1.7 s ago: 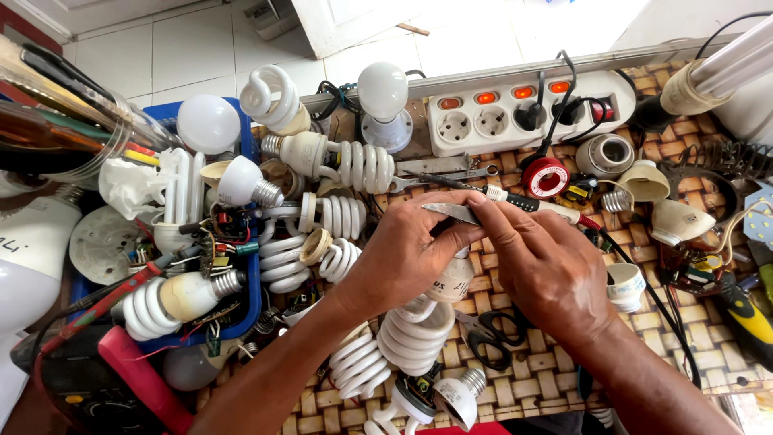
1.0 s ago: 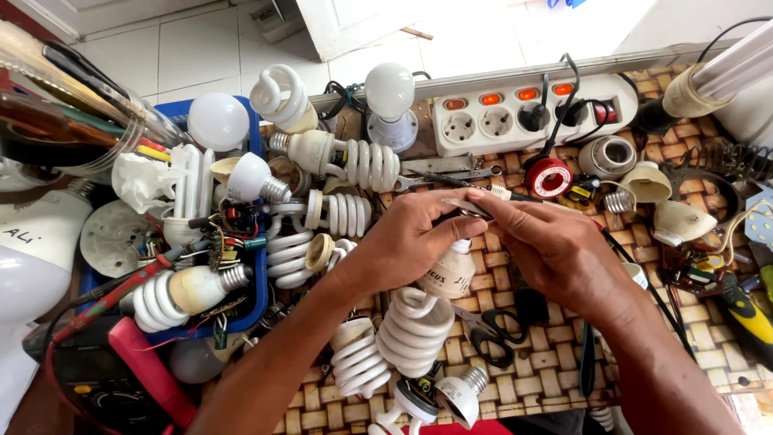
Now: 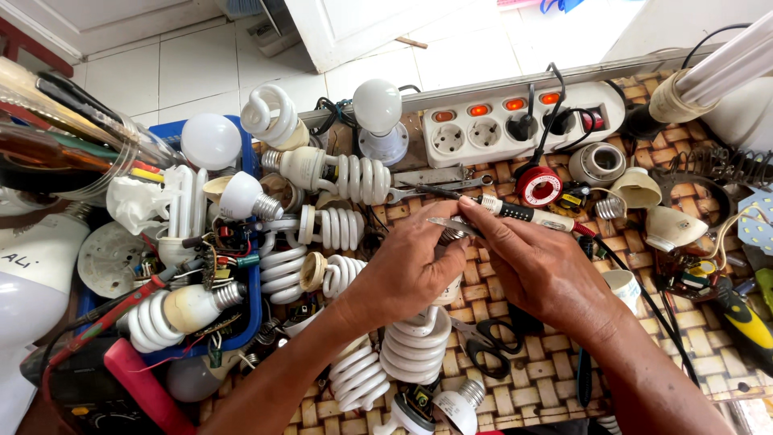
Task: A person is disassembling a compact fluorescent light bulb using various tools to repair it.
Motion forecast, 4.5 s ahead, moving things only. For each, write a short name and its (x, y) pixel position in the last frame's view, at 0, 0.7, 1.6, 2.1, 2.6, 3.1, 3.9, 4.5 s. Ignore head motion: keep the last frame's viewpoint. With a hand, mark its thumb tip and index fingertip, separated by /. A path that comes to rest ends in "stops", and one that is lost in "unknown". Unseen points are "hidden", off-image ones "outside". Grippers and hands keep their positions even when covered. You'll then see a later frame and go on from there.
knife with wooden handle: (465, 230) (459, 224) (446, 215) (453, 215) (458, 214) (467, 218) (447, 213) (487, 212)
metal screw cap of the bulb: (454, 233) (453, 234) (442, 228) (447, 224) (448, 220) (448, 221) (438, 223) (431, 215)
left hand: (466, 242)/(468, 218) (472, 246)/(479, 218) (458, 220)/(464, 218) (467, 224)/(470, 215) (461, 219)/(471, 205) (462, 223)/(468, 211) (464, 222)/(469, 208) (446, 208)/(452, 215)
right hand: (490, 247)/(466, 205) (488, 244)/(465, 201) (478, 234)/(458, 197) (482, 242)/(456, 198) (480, 238)/(460, 196) (485, 239)/(460, 200) (493, 240)/(454, 202) (496, 240)/(487, 206)

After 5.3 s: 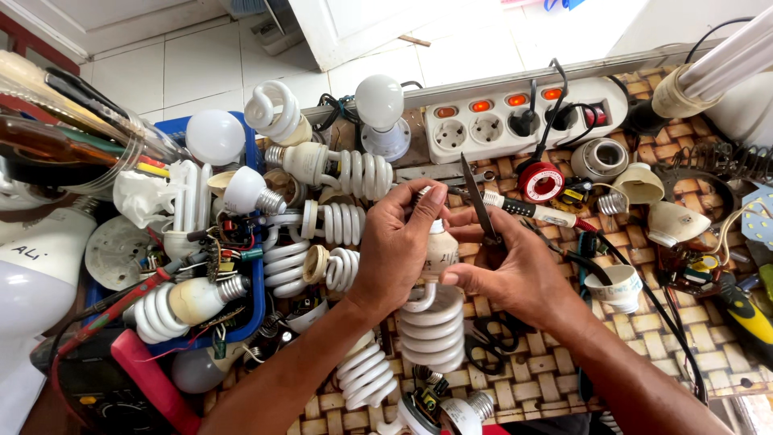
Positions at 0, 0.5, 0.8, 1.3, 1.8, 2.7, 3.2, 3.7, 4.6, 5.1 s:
large spiral fluorescent bulb: (432, 300) (457, 297) (457, 288) (463, 291) (433, 266) (445, 262) (440, 266) (413, 286) (408, 301) (396, 303)
knife with wooden handle: (487, 227) (490, 222) (504, 215) (516, 212) (522, 204) (518, 215) (507, 227) (554, 241) (508, 188) (510, 183)
metal screw cap of the bulb: (428, 196) (427, 195) (445, 200) (460, 213) (465, 220) (474, 230) (475, 238) (484, 254) (465, 222) (457, 220)
left hand: (440, 188)/(450, 189) (429, 193)/(434, 180) (460, 212)/(447, 181) (474, 227)/(470, 191) (482, 233)/(476, 198) (490, 245)/(488, 210) (492, 260)/(489, 213) (495, 265)/(492, 233) (481, 249)/(483, 207) (474, 240)/(469, 207)
right hand: (435, 275)/(448, 217) (444, 274)/(449, 219) (450, 273)/(459, 218) (467, 256)/(475, 200) (538, 211)/(533, 178) (536, 224)/(529, 192) (520, 241)/(502, 216) (510, 255)/(503, 239) (489, 204)/(501, 221) (486, 189)/(475, 225)

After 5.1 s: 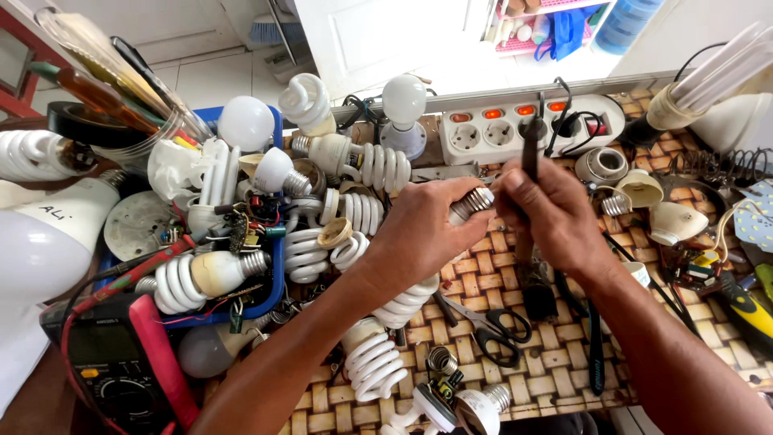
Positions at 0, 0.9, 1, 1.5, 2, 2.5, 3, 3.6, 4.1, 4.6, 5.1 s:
large spiral fluorescent bulb: (417, 280) (432, 280) (435, 280) (438, 277) (432, 277) (440, 281) (439, 275) (470, 263) (465, 266) (452, 277) (445, 279)
knife with wooden handle: (529, 163) (538, 181) (529, 202) (532, 195) (551, 159) (573, 157) (569, 169) (565, 184) (549, 196) (541, 198) (537, 198)
metal screw cap of the bulb: (478, 199) (488, 202) (489, 203) (490, 201) (516, 196) (550, 159) (616, 156) hidden hidden hidden hidden
left hand: (495, 217)/(489, 189) (500, 218)/(496, 194) (500, 218)/(497, 197) (504, 220)/(499, 201) (515, 221)/(503, 197) (518, 256)/(500, 212) (500, 243)/(490, 219) (534, 266)/(502, 182) (526, 255)/(502, 193) (517, 264)/(508, 203) (509, 253)/(498, 196)
right hand: (506, 169)/(495, 206) (501, 180)/(503, 183) (504, 187)/(504, 187) (504, 184)/(504, 193) (522, 164)/(516, 183) (535, 171)/(540, 152) (594, 149)/(609, 144) (523, 203)/(516, 206) (512, 221)/(513, 209) (520, 216)/(528, 209) (503, 216)/(494, 203)

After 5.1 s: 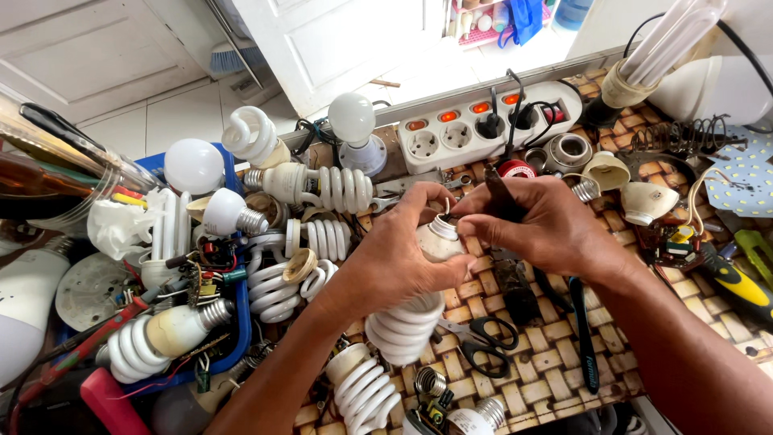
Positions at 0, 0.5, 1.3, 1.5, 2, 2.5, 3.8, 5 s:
large spiral fluorescent bulb: (413, 302) (410, 312) (384, 238) (377, 216) (462, 169) (470, 183) (377, 152) (387, 155)
knife with wooden handle: (501, 199) (483, 243) (497, 322) (480, 312) (441, 288) stops
utility blade with black taped handle: (513, 284) (513, 284) (513, 284) (513, 284) (513, 284) (513, 284) (470, 226) (444, 234)
left hand: (472, 267)/(456, 206) (474, 280)/(470, 223) (329, 143)/(349, 128) (292, 127)/(320, 134) (371, 160)/(374, 152) (455, 230)/(455, 216) (363, 192)/(372, 187) (383, 202)/(392, 175)
right hand: (465, 226)/(456, 213) (476, 224)/(471, 224) (426, 270)/(407, 215) (421, 277)/(404, 277) (522, 173)/(493, 129) (544, 143)/(509, 107) (463, 242)/(451, 204) (453, 237)/(440, 214)

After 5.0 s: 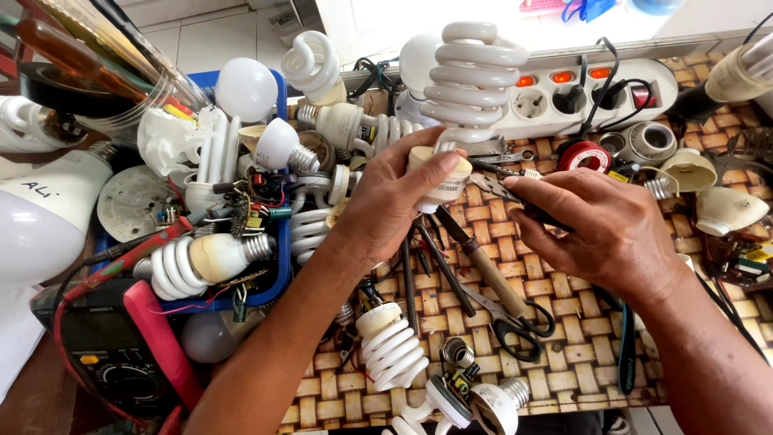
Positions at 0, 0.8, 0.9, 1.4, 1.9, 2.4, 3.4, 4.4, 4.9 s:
large spiral fluorescent bulb: (464, 109) (458, 115) (458, 115) (459, 120) (457, 119) (461, 115) (465, 96) (458, 146) (452, 130)
utility blade with black taped handle: (525, 203) (521, 208) (521, 208) (510, 211) (499, 207) (526, 210) (519, 200) (522, 211) (508, 211)
left hand: (453, 159)/(461, 132) (451, 154)/(459, 151) (453, 158)/(460, 149) (465, 177)/(456, 150) (464, 174)/(459, 142) (479, 185)/(441, 169) (462, 161)/(455, 147) (471, 174)/(457, 149) (451, 163)/(441, 145)
right hand: (517, 210)/(510, 182) (514, 216)/(502, 191) (515, 214)/(505, 190) (512, 214)/(492, 190) (506, 214)/(492, 191) (509, 216)/(493, 192) (507, 201)/(492, 178) (502, 215)/(491, 190) (498, 212)/(492, 189)

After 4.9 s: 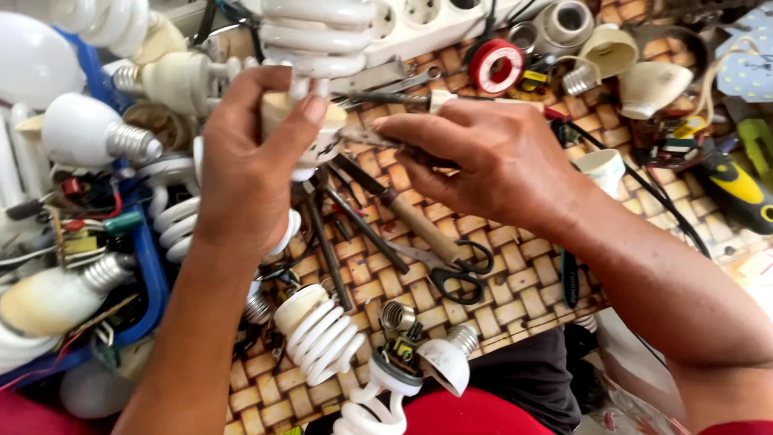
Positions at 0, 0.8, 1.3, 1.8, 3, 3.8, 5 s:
large spiral fluorescent bulb: (309, 63) (293, 14) (417, 96) (407, 70) (410, 119) (461, 151) (504, 129)
utility blade with black taped handle: (411, 150) (439, 175) (459, 185) stops
left hand: (321, 108)/(304, 87) (307, 90)/(286, 76) (414, 167)/(391, 123) (379, 149)/(332, 40) (382, 138)/(363, 110) (435, 152)/(414, 127) (471, 121)/(434, 89)
right hand: (399, 154)/(382, 128) (429, 211)/(424, 162) (446, 85)/(437, 17) (478, 17)/(431, 37) (469, 130)/(452, 77) (535, 176)/(506, 110) (556, 165)/(549, 136)

